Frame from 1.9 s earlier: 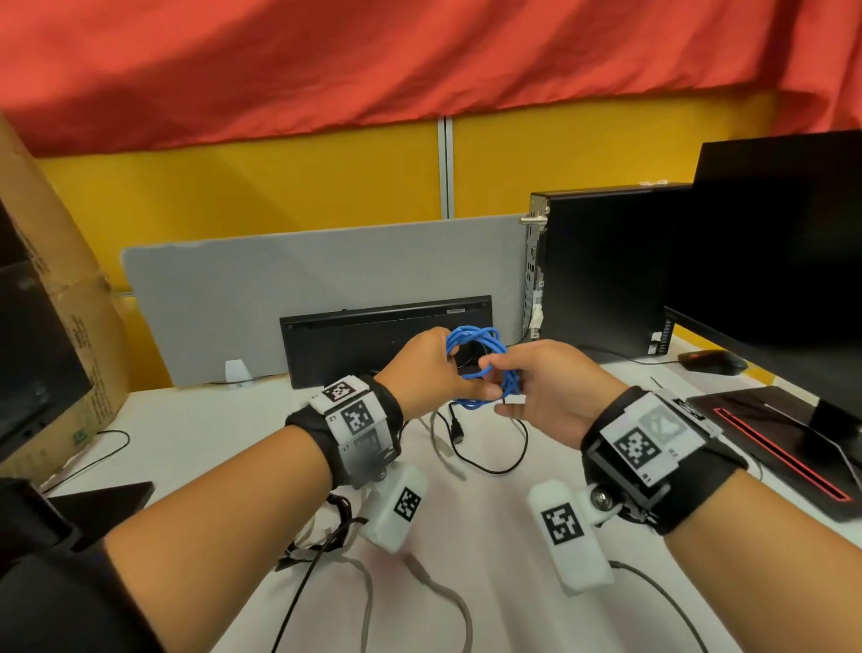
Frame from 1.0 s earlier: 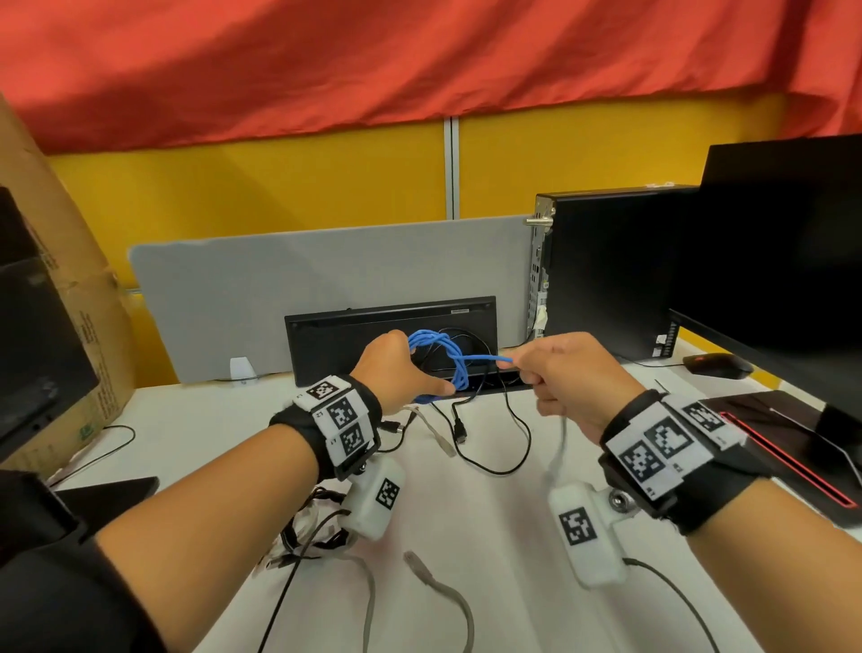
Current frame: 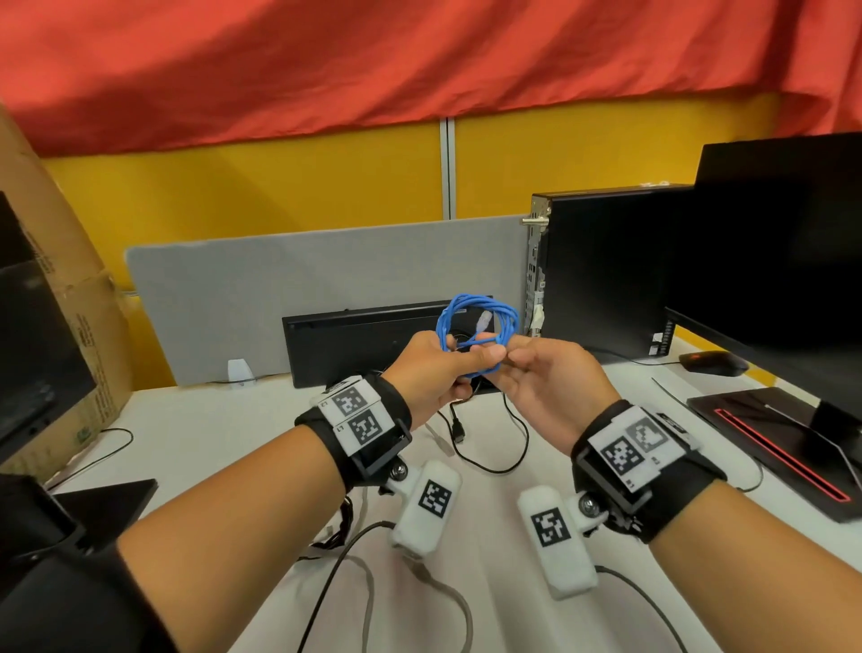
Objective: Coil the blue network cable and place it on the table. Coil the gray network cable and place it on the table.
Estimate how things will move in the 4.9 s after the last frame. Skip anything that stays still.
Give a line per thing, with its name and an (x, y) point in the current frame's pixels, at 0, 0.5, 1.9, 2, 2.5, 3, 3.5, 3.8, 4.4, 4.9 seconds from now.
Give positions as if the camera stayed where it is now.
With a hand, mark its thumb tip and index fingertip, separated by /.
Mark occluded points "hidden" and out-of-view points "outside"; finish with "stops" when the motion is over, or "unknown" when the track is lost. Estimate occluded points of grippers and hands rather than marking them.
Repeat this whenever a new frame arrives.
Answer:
blue network cable: (477, 324) (488, 343) (403, 349) (391, 344) (377, 352) (380, 365) (372, 377) (321, 422) (300, 463) (366, 525)
gray network cable: (438, 592) (438, 592) (438, 592) (438, 592) (438, 592) (438, 592) (438, 592) (438, 592) (400, 445) (444, 397)
left hand: (503, 356)/(503, 355) (459, 331)/(477, 357) (400, 365)/(409, 374) (393, 363)/(402, 370) (366, 362)/(386, 377) (372, 374)/(394, 384) (368, 387)/(377, 404) (319, 416)/(322, 425) (298, 450)/(296, 456) (340, 487)/(335, 486)
right hand: (506, 351)/(478, 338) (497, 330)/(501, 353) (442, 363)/(429, 359) (432, 363)/(413, 354) (403, 351)/(390, 344) (394, 358)/(387, 352) (346, 404)/(401, 383) (368, 525)/(396, 526) (412, 445)/(417, 454) (457, 382)/(455, 392)

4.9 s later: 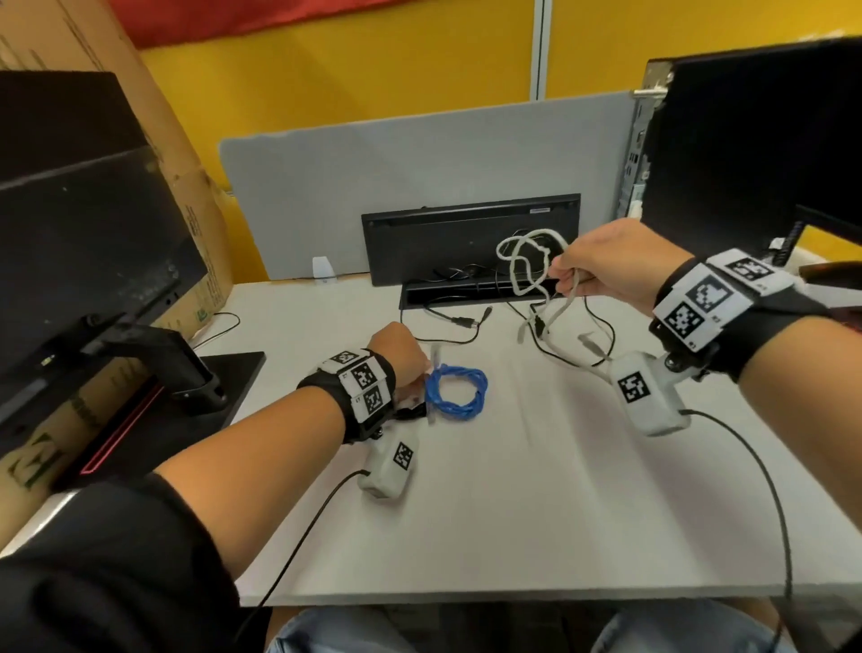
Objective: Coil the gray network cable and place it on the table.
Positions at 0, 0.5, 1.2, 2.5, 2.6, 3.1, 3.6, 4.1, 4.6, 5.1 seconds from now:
gray network cable: (539, 276) (595, 190) (719, 78) (694, 149) (690, 178) (591, 221) (484, 249) (499, 231) (511, 241) (507, 220)
left hand: (426, 364)/(420, 364) (551, 204)/(547, 218) (526, 148)/(518, 169) (588, 187)/(580, 191) (579, 193)/(564, 194) (502, 197)/(521, 181) (482, 235)/(489, 218) (489, 248)/(523, 239) (502, 219)/(549, 226) (452, 209)/(484, 195)
right hand: (552, 263)/(549, 274) (623, 147)/(612, 158) outside (630, 190)/(630, 156) (665, 195)/(643, 198) (605, 258)/(601, 276) (509, 291)/(521, 307) (495, 230)/(512, 228) (523, 193)/(510, 233) (505, 254)/(489, 223)

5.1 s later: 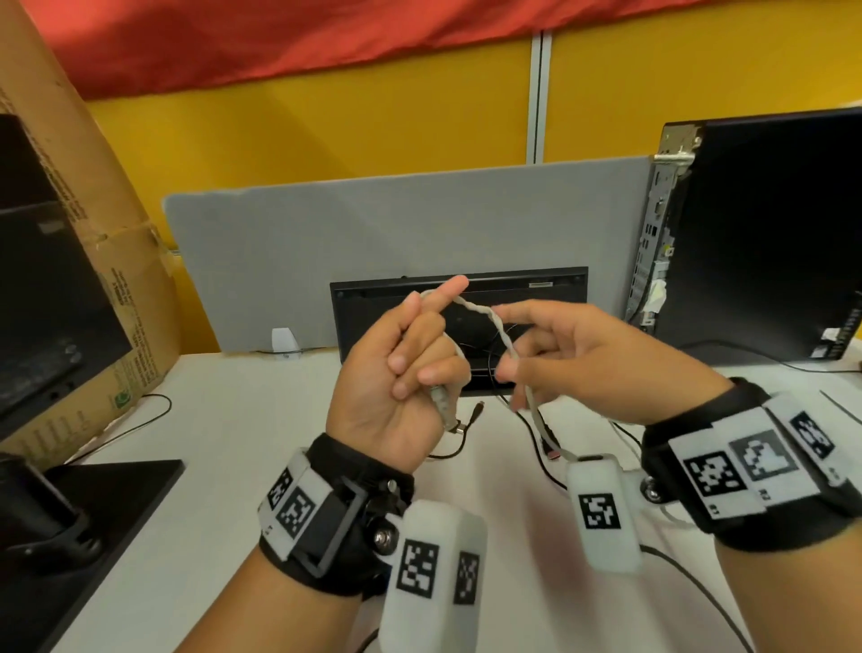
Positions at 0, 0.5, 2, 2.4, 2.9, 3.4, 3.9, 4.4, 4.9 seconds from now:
gray network cable: (498, 337) (403, 349) (493, 394) (488, 370) (447, 340) (450, 367) (511, 351) (518, 400) (521, 395)
left hand: (421, 302)/(467, 282) (361, 293)/(357, 274) (475, 334)/(450, 382) (451, 318)/(489, 337) (399, 299)/(439, 290) (448, 327)/(487, 370) (483, 325)/(470, 374) (500, 339)/(473, 390) (489, 329)/(466, 387)
right hand: (497, 366)/(476, 318) (486, 388)/(475, 407) (477, 350)/(453, 364) (496, 330)/(477, 347) (468, 382)/(453, 365) (479, 373)/(486, 413) (553, 275)/(497, 269) (513, 320)/(476, 298) (506, 363)/(452, 311)

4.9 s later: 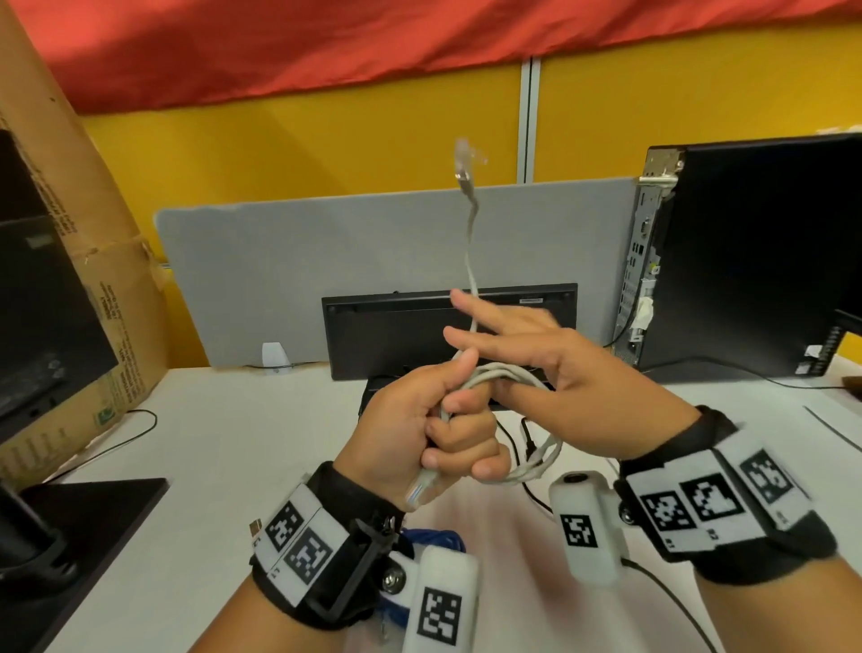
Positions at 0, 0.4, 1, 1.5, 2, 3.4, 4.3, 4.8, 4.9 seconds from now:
gray network cable: (509, 415) (485, 401) (491, 410) (483, 416) (488, 403) (462, 383) (463, 384) (473, 379) (462, 372)
left hand: (478, 348)/(454, 406) (457, 340)/(439, 401) (471, 353)/(446, 409) (462, 337)/(453, 408) (467, 337)/(476, 382) (445, 332)/(441, 370) (438, 325)/(439, 369) (435, 319)/(455, 363) (421, 315)/(439, 361)
right hand: (494, 381)/(441, 330) (474, 353)/(444, 328) (495, 402)/(461, 409) (499, 392)/(489, 411) (474, 360)/(510, 366) (504, 325)/(479, 345) (512, 328)/(490, 337) (483, 349)/(468, 351) (491, 334)/(455, 356)

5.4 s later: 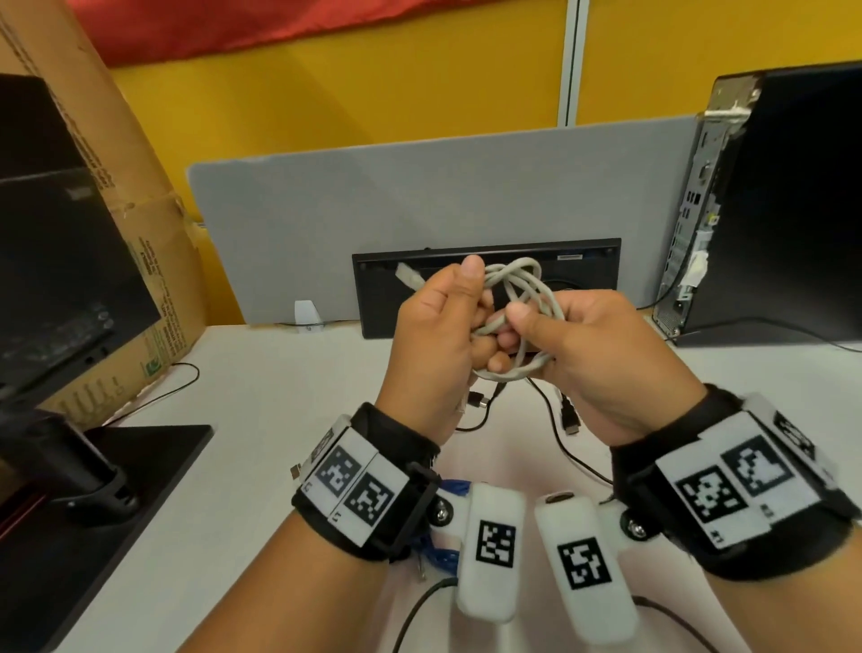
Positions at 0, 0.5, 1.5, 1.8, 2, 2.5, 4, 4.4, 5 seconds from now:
gray network cable: (517, 316) (518, 325) (501, 320) (502, 320) (504, 320) (533, 343) (494, 307) (517, 310) (519, 324)
left hand: (475, 261)/(494, 302) (478, 263)/(500, 316) (463, 265)/(503, 287) (461, 261)/(498, 296) (463, 260)/(507, 294) (497, 309)/(513, 334) (443, 264)/(470, 299) (474, 281)/(500, 305) (479, 301)/(504, 322)
right hand: (512, 310)/(491, 325) (501, 328)/(510, 348) (524, 280)/(499, 286) (552, 282)/(516, 303) (561, 274)/(530, 286) (599, 268)/(579, 286) (496, 308)/(493, 294) (530, 291)/(505, 286) (545, 289)/(540, 273)

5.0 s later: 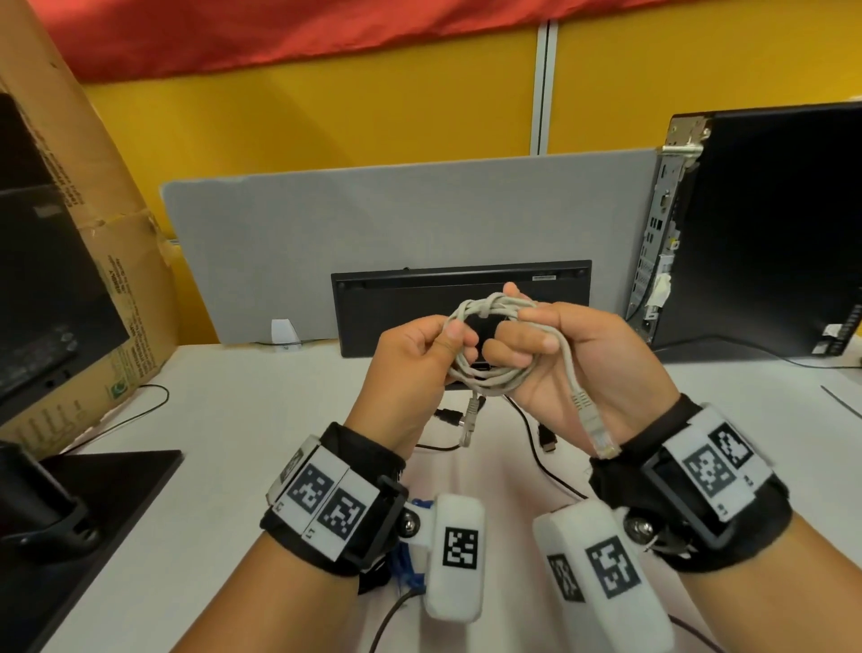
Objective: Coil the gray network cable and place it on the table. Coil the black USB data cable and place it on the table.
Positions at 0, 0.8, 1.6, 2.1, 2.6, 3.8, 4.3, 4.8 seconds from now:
gray network cable: (496, 345) (485, 328) (504, 383) (469, 568) stops
black USB data cable: (442, 442) (442, 442) (442, 442) (442, 442) (433, 448) (668, 218) (605, 194) (669, 170)
left hand: (457, 322)/(482, 343) (449, 323)/(468, 322) (478, 364)/(471, 356) (462, 517)/(451, 510) (430, 421)/(436, 417) (397, 256)/(402, 279) (562, 193)/(562, 218) (437, 211)/(438, 240)
right hand: (520, 311)/(515, 296) (512, 329)/(500, 341) (532, 380)/(528, 374) (514, 552)/(520, 559) (464, 460)/(440, 420) outside (613, 201)/(617, 146) outside

